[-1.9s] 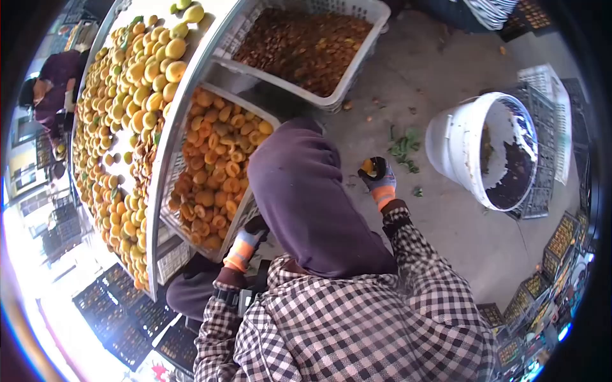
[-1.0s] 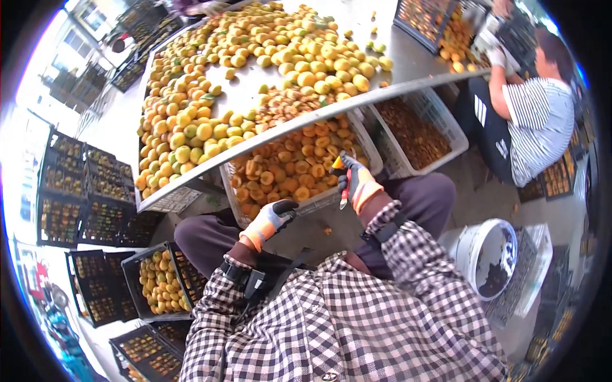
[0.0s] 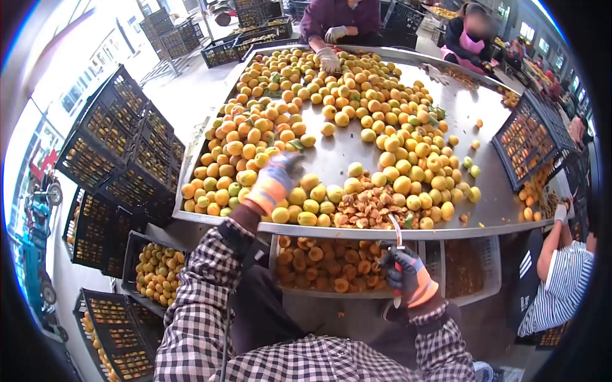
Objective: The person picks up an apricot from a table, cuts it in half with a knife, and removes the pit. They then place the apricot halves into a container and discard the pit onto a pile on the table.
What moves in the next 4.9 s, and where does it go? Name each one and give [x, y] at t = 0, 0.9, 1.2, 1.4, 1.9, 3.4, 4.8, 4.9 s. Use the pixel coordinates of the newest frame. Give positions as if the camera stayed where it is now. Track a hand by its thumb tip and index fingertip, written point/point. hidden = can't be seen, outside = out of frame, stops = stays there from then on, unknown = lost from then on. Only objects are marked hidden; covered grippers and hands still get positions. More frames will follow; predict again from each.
curved knife with red handle: [398, 254] [395, 225] [398, 220] [400, 224] [402, 219] [404, 227] [372, 230] [372, 232]
green leaf: [295, 144] [298, 152] [319, 159] [337, 161] [338, 177] [354, 171] stops
left hand: [300, 171]/[303, 158] [248, 114]/[240, 105] [275, 123]/[269, 113] [298, 135]/[293, 122] [329, 146]/[331, 136] [314, 148]/[312, 141] [353, 230]/[357, 199] [354, 233]/[357, 201]
right hand: [396, 251]/[387, 247] [394, 227]/[385, 226] [398, 220]/[389, 229] [400, 228]/[390, 225] [402, 219]/[393, 218] [401, 223]/[390, 220] [368, 245]/[372, 236] [368, 247]/[373, 235]

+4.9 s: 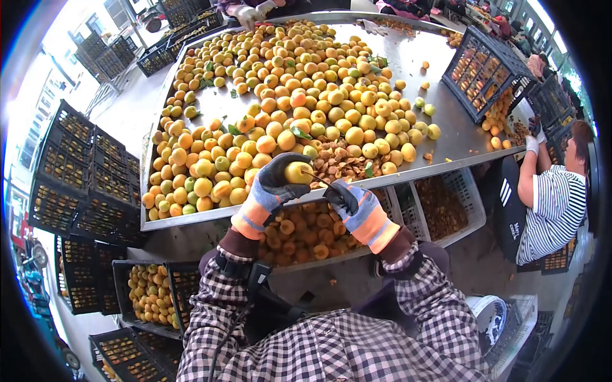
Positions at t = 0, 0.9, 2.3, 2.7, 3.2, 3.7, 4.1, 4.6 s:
curved knife with red handle: [330, 186] [323, 194] [320, 195] [316, 193] [324, 190] [333, 186] [342, 183] [397, 161]
yellow apricot: [298, 173] [306, 178] [305, 177] [304, 174] [311, 173] [312, 175] [304, 179] [335, 195]
left hand: [310, 190]/[305, 158] [305, 183]/[315, 171] [311, 178]/[312, 166] [300, 166]/[312, 173] [322, 179]/[319, 164] [309, 183]/[313, 164] [309, 184]/[314, 167] [346, 204]/[348, 191]
right hand: [330, 202]/[332, 189] [314, 206]/[313, 190] [310, 202]/[314, 193] [311, 200]/[314, 190] [316, 197]/[324, 164] [317, 191]/[323, 163] [345, 198]/[344, 170] [397, 143]/[387, 137]

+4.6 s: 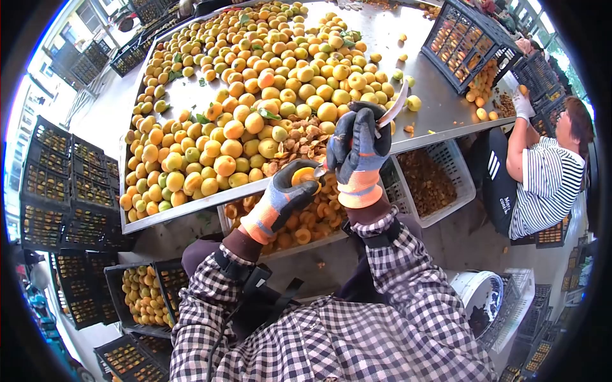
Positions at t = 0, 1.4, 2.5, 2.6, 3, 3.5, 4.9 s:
curved knife with red handle: [368, 134] [335, 132] [356, 122] [355, 122] [281, 161] [284, 165] [288, 168]
yellow apricot: [305, 177] [293, 162] hidden hidden hidden hidden hidden
orange apricot: [225, 165] [225, 165] [225, 165] [225, 166] [240, 159] [248, 159] [266, 153]
left hand: [317, 185]/[319, 171] [311, 166]/[303, 151] [238, 163]/[225, 141] [234, 174]/[220, 149] [252, 173]/[241, 142] [261, 175]/[254, 144] [263, 155]/[270, 138]
right hand: [367, 114]/[356, 107] [340, 108]/[330, 119] [359, 99]/[349, 96] [354, 103]/[345, 100] [282, 176]/[278, 167] [290, 179]/[287, 163] [281, 181]/[283, 166]

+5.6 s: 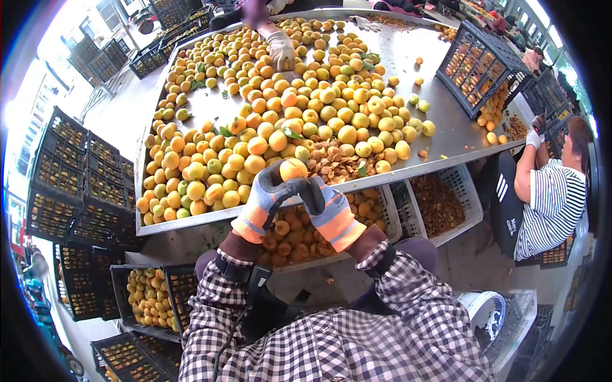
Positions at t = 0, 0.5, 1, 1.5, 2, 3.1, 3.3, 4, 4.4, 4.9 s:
curved knife with red handle: [309, 186] [311, 183] [318, 177] [325, 170] [332, 162] [368, 142] [362, 142] [362, 154] [316, 167] [336, 163]
orange apricot: [294, 172] [299, 169] [304, 169] [301, 171] [290, 174] [316, 191] [312, 190] [309, 189] [306, 192] [299, 188]
left hand: [300, 178]/[303, 166] [288, 163]/[305, 169] [302, 167]/[304, 162] [307, 176]/[302, 162] [291, 177]/[291, 147] [329, 204]/[328, 170] [324, 198]/[321, 167] [307, 168]/[316, 168] [297, 161]/[310, 176] [286, 160]/[311, 167]
right hand: [302, 197]/[307, 184] [303, 193]/[308, 182] [314, 191]/[316, 165] [310, 190]/[309, 159] [320, 179]/[321, 157] [361, 135]/[350, 130] [357, 130]/[345, 128] [370, 132]/[358, 143] [301, 175]/[303, 153] [327, 168]/[332, 152]

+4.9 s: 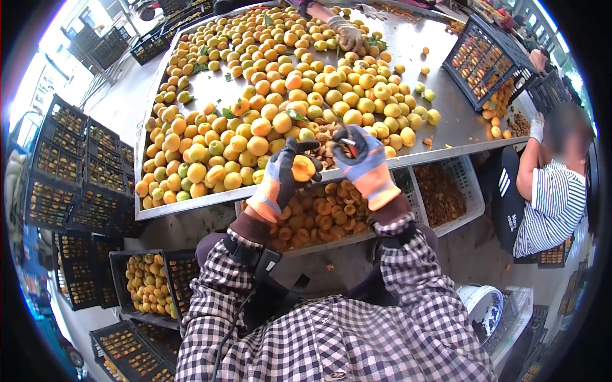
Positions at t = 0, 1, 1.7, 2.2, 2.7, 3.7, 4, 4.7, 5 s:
curved knife with red handle: [342, 145] [338, 149] [345, 138] [347, 143] [326, 154] [319, 167] [319, 169] [319, 170] hidden
orange apricot: [303, 169] [321, 191] hidden hidden hidden hidden hidden hidden hidden
pale yellow apricot: hidden hidden [280, 121] [300, 130] [295, 140] [301, 151] [307, 149] stops
left hand: [291, 141]/[316, 148] [321, 170]/[327, 168] [292, 130]/[276, 112] [297, 139]/[289, 112] [306, 153]/[295, 117] [309, 166]/[307, 131] [308, 155]/[320, 142] [309, 157]/[313, 139] [314, 160]/[318, 142]
right hand: [333, 150]/[338, 134] [328, 153]/[331, 146] [334, 152]/[339, 137] [333, 155]/[337, 146] [320, 171]/[323, 155] [317, 180]/[316, 162] [306, 178]/[310, 162] [312, 182]/[314, 164] [308, 180]/[313, 167]

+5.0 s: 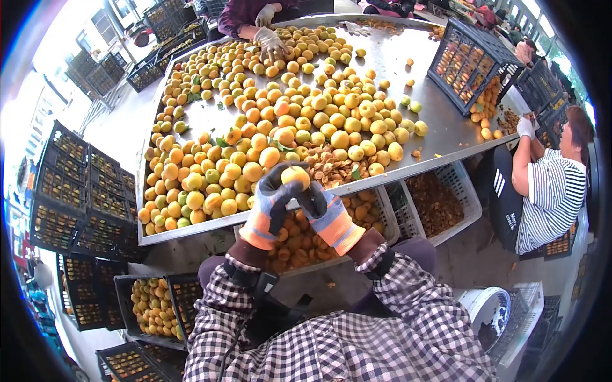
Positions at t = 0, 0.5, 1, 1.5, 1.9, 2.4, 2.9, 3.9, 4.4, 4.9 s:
curved knife with red handle: hidden hidden hidden hidden hidden hidden hidden [373, 158] [363, 162] [355, 158]
pale yellow apricot: [295, 178] [296, 174] [295, 171] [295, 174] [299, 175] [301, 179] [304, 180] [309, 192] [317, 196] [315, 192]
left hand: [299, 185]/[303, 168] [303, 181]/[303, 166] [299, 175]/[304, 167] [299, 176]/[297, 165] [300, 171]/[301, 164] [301, 178]/[301, 168] [302, 185]/[303, 170] [318, 201]/[318, 189] [331, 206]/[328, 189] [327, 200]/[323, 184]
right hand: [297, 203]/[301, 191] [302, 199]/[306, 189] [301, 197]/[304, 187] [302, 193]/[307, 173] [311, 199]/[310, 159] [304, 199]/[302, 177] [307, 191]/[309, 162] [366, 141]/[361, 129] [346, 152]/[344, 138] [357, 136]/[349, 130]

